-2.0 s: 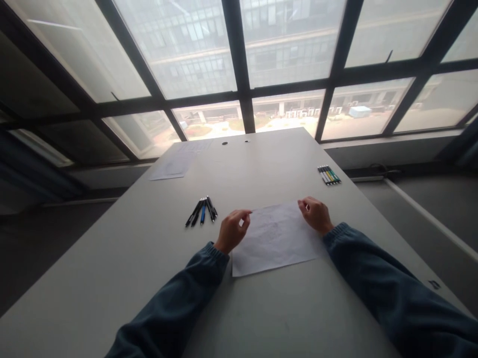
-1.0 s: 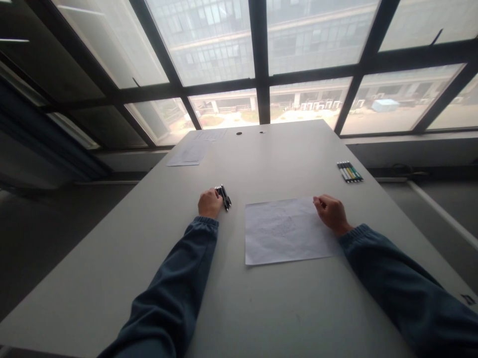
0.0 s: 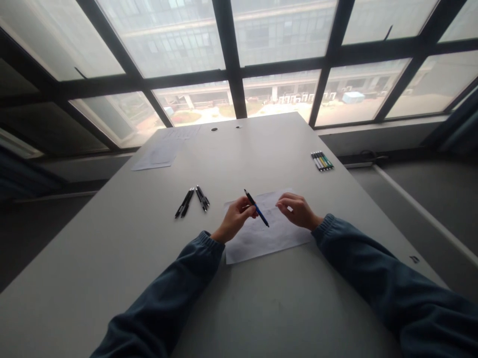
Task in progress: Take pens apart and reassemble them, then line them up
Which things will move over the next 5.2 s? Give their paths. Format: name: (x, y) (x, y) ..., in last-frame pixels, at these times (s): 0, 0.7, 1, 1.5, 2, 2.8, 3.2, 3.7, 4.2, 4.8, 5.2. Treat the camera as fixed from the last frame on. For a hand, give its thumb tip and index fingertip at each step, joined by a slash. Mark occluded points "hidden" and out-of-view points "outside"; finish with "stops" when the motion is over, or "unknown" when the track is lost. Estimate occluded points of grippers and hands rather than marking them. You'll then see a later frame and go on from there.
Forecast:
blue pen with black grip: (257, 208) (265, 206) (265, 205) (263, 204) (263, 204) (266, 203) stops
left hand: (256, 207)/(254, 205) (251, 210)/(251, 205) (249, 208)/(248, 205) stops
right hand: (279, 205)/(279, 211) (282, 207)/(276, 203) (282, 203)/(279, 199) (283, 201)/(281, 199) stops

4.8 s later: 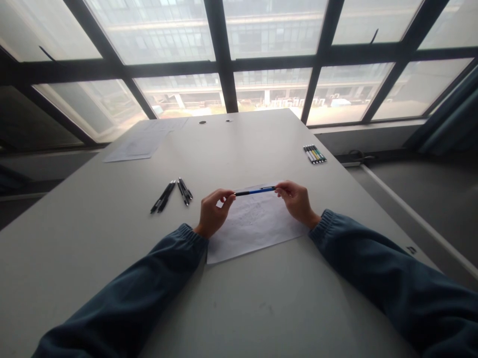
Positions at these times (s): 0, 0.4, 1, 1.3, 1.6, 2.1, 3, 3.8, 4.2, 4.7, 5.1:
left hand: (235, 196)/(234, 196) (235, 197)/(234, 197) (235, 197)/(234, 198) (235, 197)/(234, 199) (235, 197)/(234, 199) (236, 196)/(234, 201) (234, 196)/(234, 204) stops

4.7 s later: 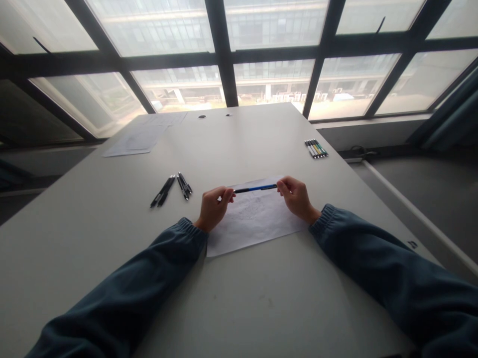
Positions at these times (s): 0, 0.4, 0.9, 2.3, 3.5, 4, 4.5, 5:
left hand: (233, 189)/(233, 200) (233, 190)/(233, 201) (233, 190)/(233, 202) (232, 189)/(233, 202) (240, 195)/(235, 198) (242, 198)/(238, 190) (242, 200)/(240, 200) (240, 199)/(237, 205)
right hand: (277, 182)/(279, 191) (278, 182)/(279, 191) (278, 182)/(279, 191) (278, 182)/(279, 192) (275, 184)/(271, 182) (271, 189)/(269, 188) stops

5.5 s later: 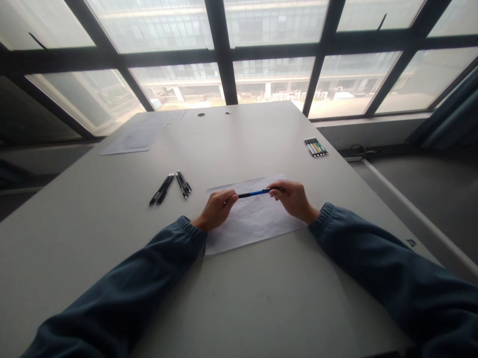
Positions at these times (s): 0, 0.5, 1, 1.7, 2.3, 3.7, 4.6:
left hand: (238, 196)/(230, 207) (238, 193)/(239, 187) (239, 192)/(236, 191) (236, 191)/(234, 203) (240, 194)/(237, 188) (236, 191)/(234, 202) (238, 193)/(237, 189)

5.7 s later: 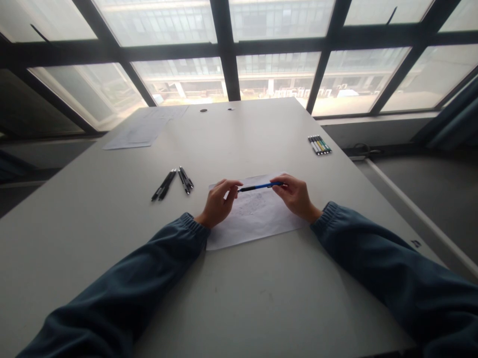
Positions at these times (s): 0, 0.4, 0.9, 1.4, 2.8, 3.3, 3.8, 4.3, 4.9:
blue pen with black grip: (260, 186) (263, 185) (266, 181) (284, 168) (268, 186) stops
thin pen ink refill: hidden hidden (244, 185) (243, 178) (258, 196) (258, 193) (265, 189) (265, 192) (267, 194)
left hand: (237, 188)/(241, 186) (240, 188)/(241, 185) (239, 189)/(239, 189) (231, 184)/(231, 184) (246, 197)/(246, 198) (247, 196)/(247, 196) (243, 194)/(244, 195) (247, 200)/(249, 199) (240, 194)/(243, 191)
right hand: (273, 187)/(271, 184) (275, 185)/(273, 182) (279, 182)/(277, 178) (295, 169)/(293, 166) (279, 183)/(277, 181) (270, 193)/(268, 196) (278, 189)/(275, 191) (277, 193)/(274, 195) (278, 190)/(277, 194)

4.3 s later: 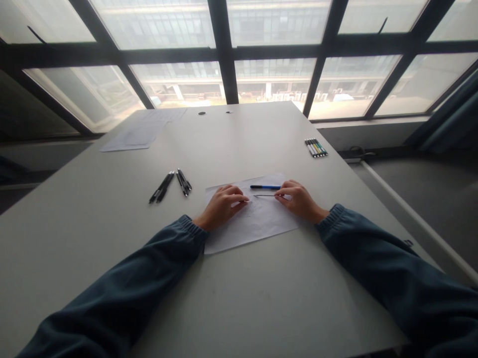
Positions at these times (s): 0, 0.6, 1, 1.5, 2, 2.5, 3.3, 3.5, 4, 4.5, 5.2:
left hand: (247, 203)/(249, 202) (240, 196)/(243, 194) (235, 193)/(243, 190) (236, 193)/(240, 186) (234, 192)/(240, 188) (238, 191)/(239, 190) (245, 192)/(245, 193) (245, 192)/(245, 193) (247, 191)/(248, 192) stops

